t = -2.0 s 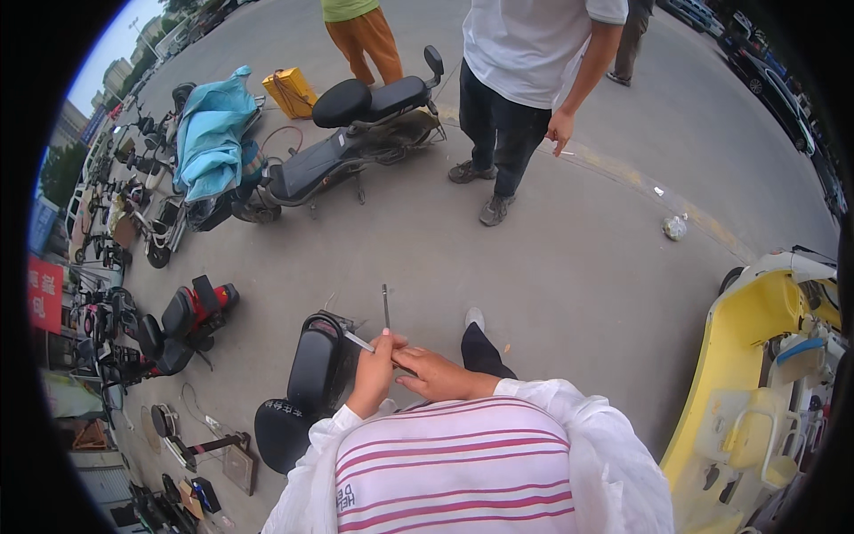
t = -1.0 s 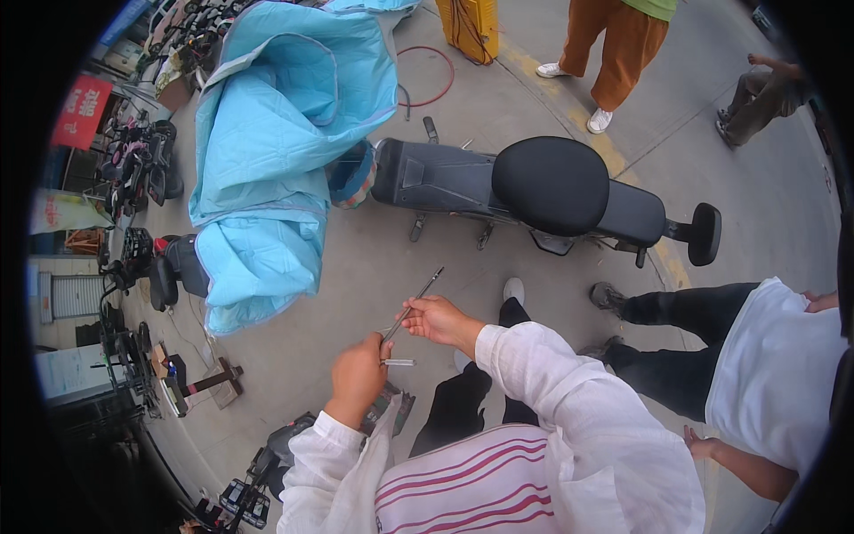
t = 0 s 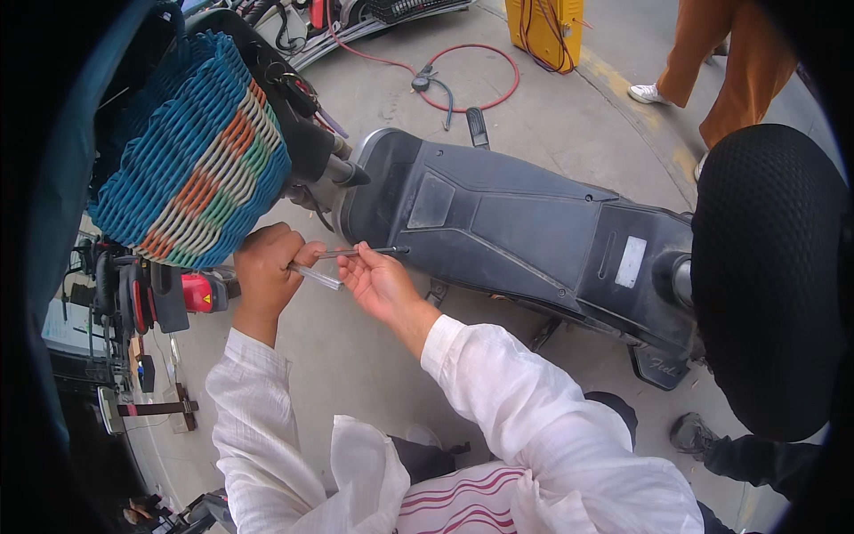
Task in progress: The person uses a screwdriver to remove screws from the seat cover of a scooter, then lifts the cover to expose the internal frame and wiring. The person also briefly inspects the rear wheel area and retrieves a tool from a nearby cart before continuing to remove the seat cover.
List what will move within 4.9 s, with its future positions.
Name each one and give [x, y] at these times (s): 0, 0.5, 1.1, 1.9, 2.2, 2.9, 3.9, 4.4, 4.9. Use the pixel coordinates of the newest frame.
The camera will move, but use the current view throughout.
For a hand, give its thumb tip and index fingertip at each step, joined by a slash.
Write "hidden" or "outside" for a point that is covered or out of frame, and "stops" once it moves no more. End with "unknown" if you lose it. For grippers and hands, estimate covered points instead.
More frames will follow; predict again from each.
metal T-handle socket wrench: [331, 255] [324, 251] [326, 212] [296, 206] [312, 205] [310, 233] [309, 217] [327, 258] [327, 264]
left hand: [326, 244]/[293, 255] [349, 225]/[316, 209] [332, 202]/[326, 181] [300, 221]/[292, 212] [309, 219]/[320, 233] [307, 181]/[314, 173] [259, 212]/[277, 207] [324, 237]/[319, 213] [332, 255]/[338, 230]
right hand: [364, 238]/[352, 247] [393, 220]/[387, 224] [330, 225]/[323, 202] [317, 231]/[326, 206] [307, 240]/[321, 191] [294, 273]/[323, 198] [322, 204]/[303, 207] [300, 142]/[292, 184] [287, 207]/[307, 202]

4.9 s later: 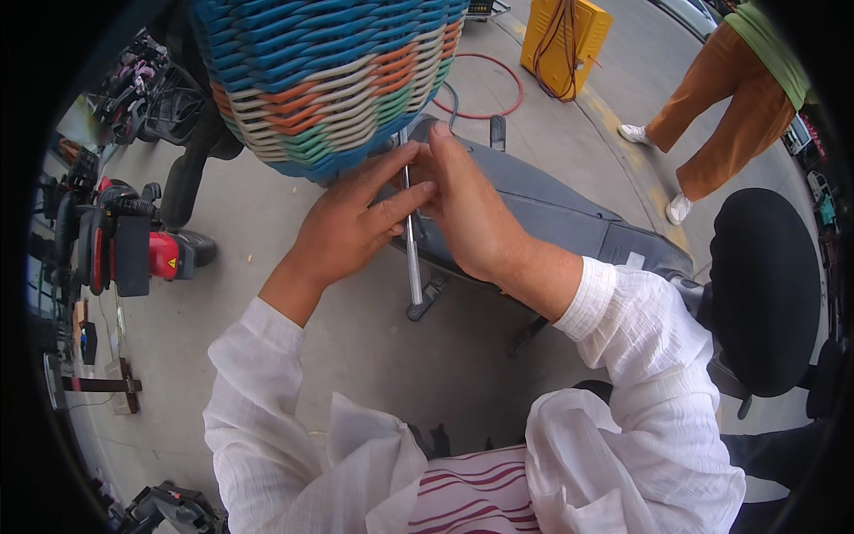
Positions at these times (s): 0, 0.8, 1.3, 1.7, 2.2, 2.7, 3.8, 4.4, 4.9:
metal T-handle socket wrench: [410, 227] [399, 165] [374, 241] [397, 207] [387, 215] [398, 161] [386, 176] [376, 177] [384, 164]
left hand: [409, 219]/[431, 194] [392, 177]/[382, 193] [373, 144]/[373, 167] [365, 142]/[368, 133] [429, 236]/[434, 214] [419, 154]/[406, 168] [383, 152]/[405, 170] [383, 168]/[390, 165] [395, 170]/[404, 168]
right hand: [404, 154]/[392, 159] [428, 133]/[410, 119] [398, 134]/[401, 118] [400, 235]/[404, 174] [356, 135]/[349, 178] [404, 219]/[399, 214] [403, 210]/[408, 209] [403, 208]/[415, 206] [409, 209]/[413, 203]

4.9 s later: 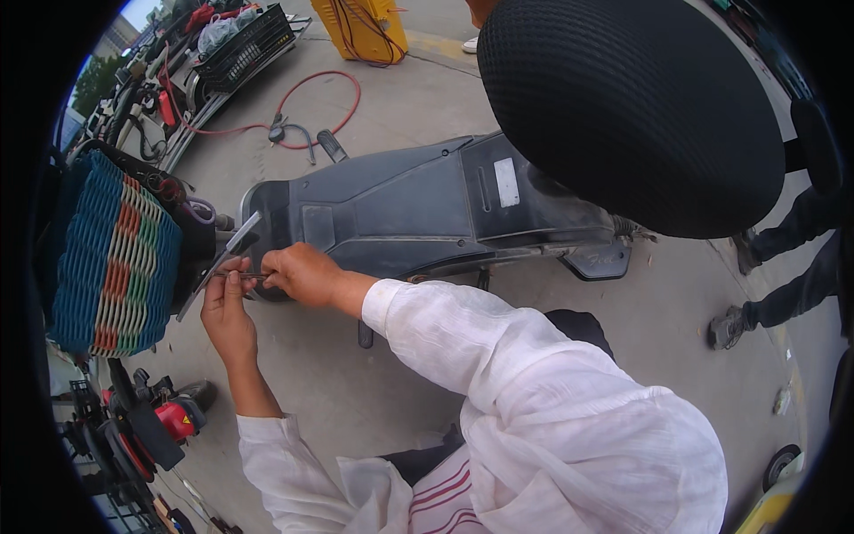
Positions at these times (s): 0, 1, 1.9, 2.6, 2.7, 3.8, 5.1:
metal T-handle socket wrench: [224, 268] [247, 274] [524, 184] [475, 159] [467, 159] [408, 248] [466, 387]
dark gray scooter footboard cover: [367, 211] [367, 211] [365, 221] [364, 219] [362, 219] [366, 228] [352, 378]
left hand: [230, 269]/[238, 260] [256, 273]/[250, 268] [394, 261]/[419, 266] [389, 263]/[409, 261] [389, 263]/[408, 260] [364, 263]/[383, 254] [347, 443]/[355, 420]
right hand: [270, 282]/[271, 274] [274, 290]/[273, 279] [475, 214]/[471, 215] [475, 199]/[477, 217] [469, 199]/[471, 217] [392, 190]/[389, 220] [439, 407]/[436, 403]

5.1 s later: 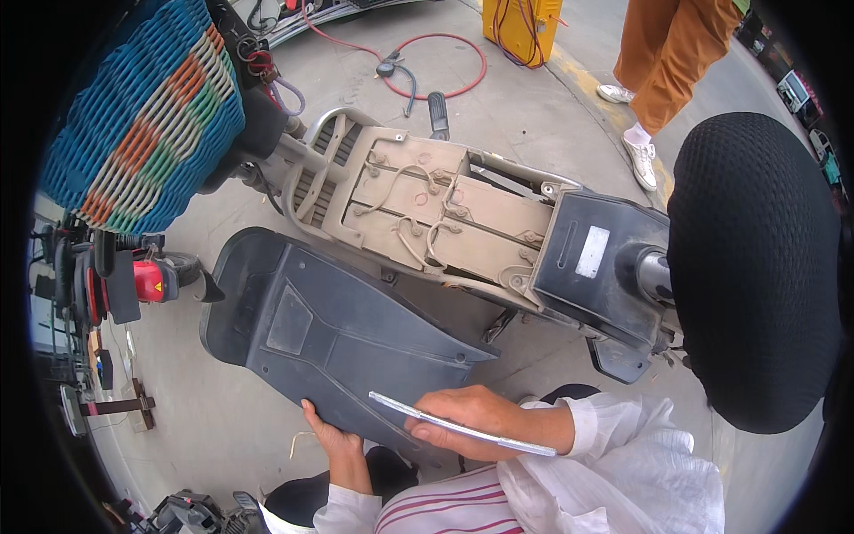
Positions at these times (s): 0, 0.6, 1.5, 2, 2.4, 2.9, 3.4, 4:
metal T-handle socket wrench: [456, 427] [459, 407] [462, 410] [463, 404] [465, 403] [463, 395] [465, 393] [517, 465]
dark gray scooter footboard cover: [340, 344] [313, 351] [326, 347] stops
left hand: [301, 400]/[319, 380] [297, 393]/[312, 374] [308, 384]/[319, 376] [334, 384]/[327, 386] [327, 361]/[323, 355] [336, 362]/[326, 356] [335, 358]/[323, 357] [304, 465]/[300, 458]
right hand: [422, 435]/[419, 426] [425, 408]/[429, 404] [425, 409]/[429, 403] [430, 402]/[434, 397] [431, 402]/[440, 396] [433, 397]/[439, 390] [438, 390]/[441, 381] [486, 461]/[502, 419]

